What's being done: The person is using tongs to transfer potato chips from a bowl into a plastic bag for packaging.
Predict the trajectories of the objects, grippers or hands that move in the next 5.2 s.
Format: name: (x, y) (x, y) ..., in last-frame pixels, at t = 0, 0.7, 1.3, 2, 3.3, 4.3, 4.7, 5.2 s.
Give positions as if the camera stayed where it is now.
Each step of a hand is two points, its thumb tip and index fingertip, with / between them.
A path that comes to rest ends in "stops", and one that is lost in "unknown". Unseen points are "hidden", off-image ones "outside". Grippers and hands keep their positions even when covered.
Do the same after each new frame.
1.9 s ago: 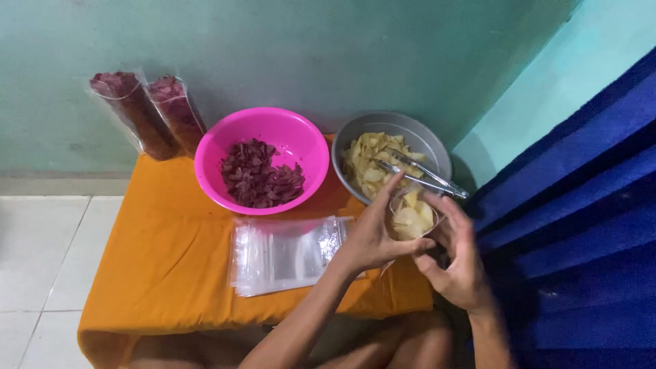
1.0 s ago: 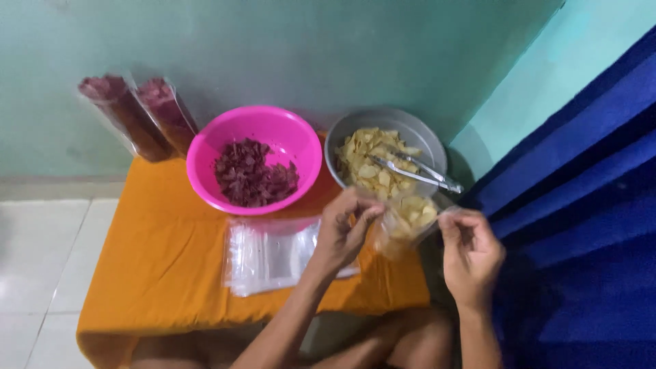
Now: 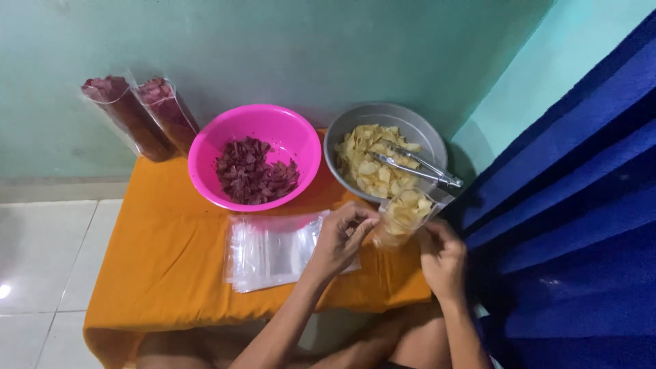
left hand: (378, 222)/(379, 218) (429, 258)/(399, 173) (422, 252)/(391, 183) (385, 223)/(386, 221) (425, 248)/(413, 196) (422, 249)/(413, 199) (408, 251)/(381, 175) (378, 210)/(378, 212)
right hand: (418, 229)/(414, 229) (425, 236)/(423, 227) (418, 248)/(423, 226) (426, 235)/(426, 225) (455, 189)/(457, 184) (438, 206)/(419, 199) (444, 208)/(435, 182) (437, 215)/(434, 214)

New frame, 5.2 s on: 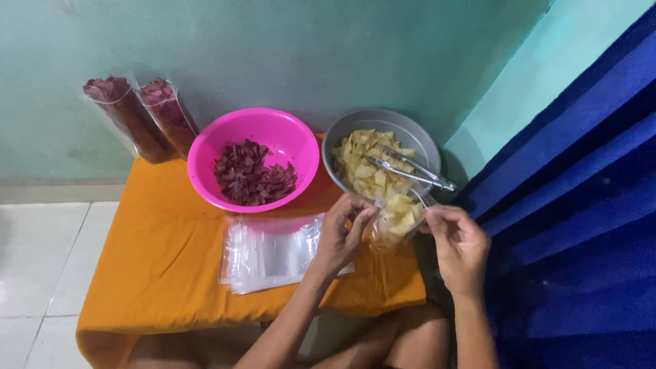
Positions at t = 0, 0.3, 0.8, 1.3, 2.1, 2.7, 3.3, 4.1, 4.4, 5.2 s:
clear plastic bag of yellow chips: (398, 218) (402, 216) (410, 217) (358, 208) (302, 226) (305, 226) (308, 229) (309, 221) (319, 205) (323, 207)
metal tongs: (410, 168) (410, 168) (410, 168) (410, 168) (410, 168) (410, 168) (410, 168) (410, 168) (410, 168) (399, 150)
left hand: (376, 210)/(375, 212) (376, 224)/(375, 223) (367, 234)/(371, 233) (310, 237)/(312, 235) (279, 255)/(279, 254) (281, 258)/(281, 256) (282, 260)/(282, 254) (331, 239)/(287, 209) (345, 214)/(289, 184) (345, 235)/(311, 182)
right hand: (433, 215)/(430, 214) (415, 233)/(413, 229) (412, 239)/(412, 239) (362, 238)/(362, 241) (321, 250)/(320, 252) (327, 252)/(324, 254) (328, 256)/(323, 257) (333, 255)/(324, 257) (358, 254)/(350, 243) (390, 158)/(409, 141)

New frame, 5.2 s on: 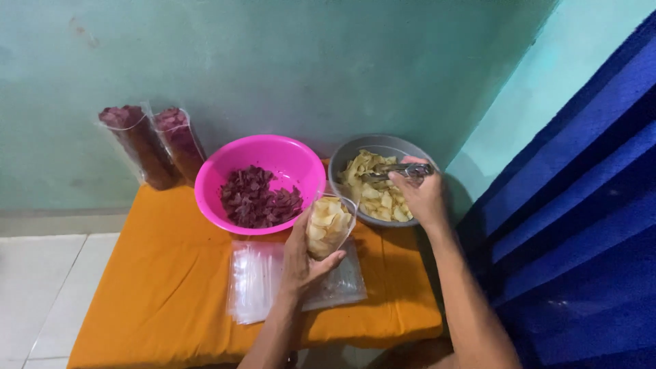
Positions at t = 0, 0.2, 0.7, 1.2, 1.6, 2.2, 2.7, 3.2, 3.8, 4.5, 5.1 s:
clear plastic bag of yellow chips: (327, 225) (324, 223) (326, 220) (330, 218) (330, 217) (339, 213) (346, 210) (348, 209) (341, 207) stops
metal tongs: (398, 171) (423, 159) (424, 163) (448, 163) (443, 159) (432, 164) (441, 168) (441, 162) (439, 170) (468, 149) (429, 165)
right hand: (390, 178)/(407, 162) (418, 160)/(434, 150) (423, 160)/(439, 159) (455, 159)/(465, 157) (450, 154)/(468, 153) (438, 161)/(450, 158) (447, 173)/(455, 153) (447, 163)/(459, 147) (434, 174)/(450, 161) (494, 147)/(497, 144) (450, 158)/(451, 152)

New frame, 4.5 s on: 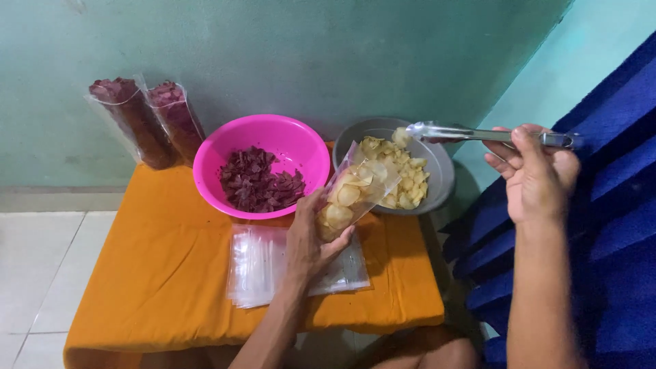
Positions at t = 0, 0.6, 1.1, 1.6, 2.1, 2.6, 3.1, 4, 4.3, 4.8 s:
metal tongs: (490, 135) (447, 152) (444, 165) (445, 162) (466, 150) (457, 141) (445, 144) (461, 139) (481, 135) (456, 152)
right hand: (520, 134)/(523, 131) (471, 144)/(472, 137) (438, 169)/(457, 153) (438, 165)/(451, 153) (471, 145)/(486, 140) (476, 130)/(478, 121) (466, 130)/(463, 120) (475, 131)/(484, 114) (485, 132)/(501, 120) (451, 157)/(462, 145)

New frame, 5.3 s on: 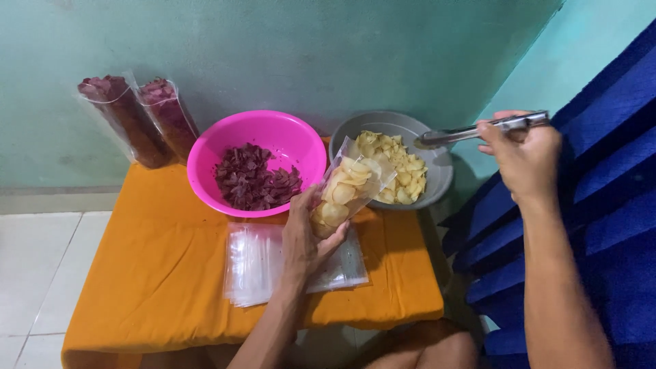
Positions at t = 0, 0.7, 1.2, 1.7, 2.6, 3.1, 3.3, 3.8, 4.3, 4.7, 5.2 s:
clear plastic bag of yellow chips: (345, 190) (345, 190) (347, 190) (344, 188) (342, 191) (346, 192) (355, 193) (355, 214) (350, 208) (350, 206) (341, 215)
metal tongs: (481, 130) (475, 141) (469, 123) (451, 130) (430, 165) (422, 187) stops
left hand: (345, 226)/(315, 184) (347, 226)/(317, 185) (346, 228)/(317, 187) (345, 226)/(315, 187) (347, 224)/(313, 184) (352, 229)/(317, 186) (363, 225)/(320, 183) (329, 218)/(332, 217) (323, 220)/(326, 219) (296, 241)/(302, 234) (293, 268)/(271, 241)
right hand: (484, 128)/(499, 117) (476, 138)/(486, 130) (481, 118)/(493, 106) (455, 130)/(469, 114) (421, 167)/(444, 157) (442, 186)/(454, 177) (387, 216)/(390, 201) (381, 205)/(375, 205) (321, 247)/(365, 182) (316, 239)/(343, 206) (302, 247)/(317, 226)

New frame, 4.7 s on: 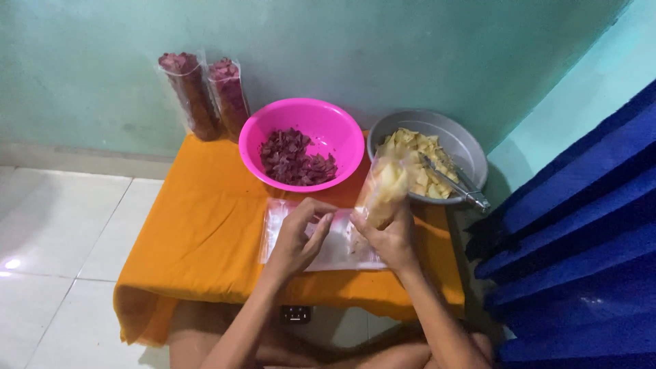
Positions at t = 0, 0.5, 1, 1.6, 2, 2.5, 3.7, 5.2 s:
clear plastic bag of yellow chips: (384, 192) (375, 198) (355, 199) (359, 190) (362, 190) (366, 185) (362, 185) (359, 185)
left hand: (332, 215)/(338, 210) (322, 245)/(305, 217) (365, 243)/(333, 135) (381, 222)/(353, 135) (390, 210)/(333, 124) (396, 217)/(321, 136) (367, 223)/(339, 161) (370, 214)/(348, 155)
right hand: (349, 218)/(377, 192) (336, 223)/(352, 205) (330, 247)/(344, 210) (322, 236)/(336, 200) (331, 229)/(347, 197) (344, 227)/(348, 201) (337, 231)/(361, 187) (331, 225)/(346, 196)

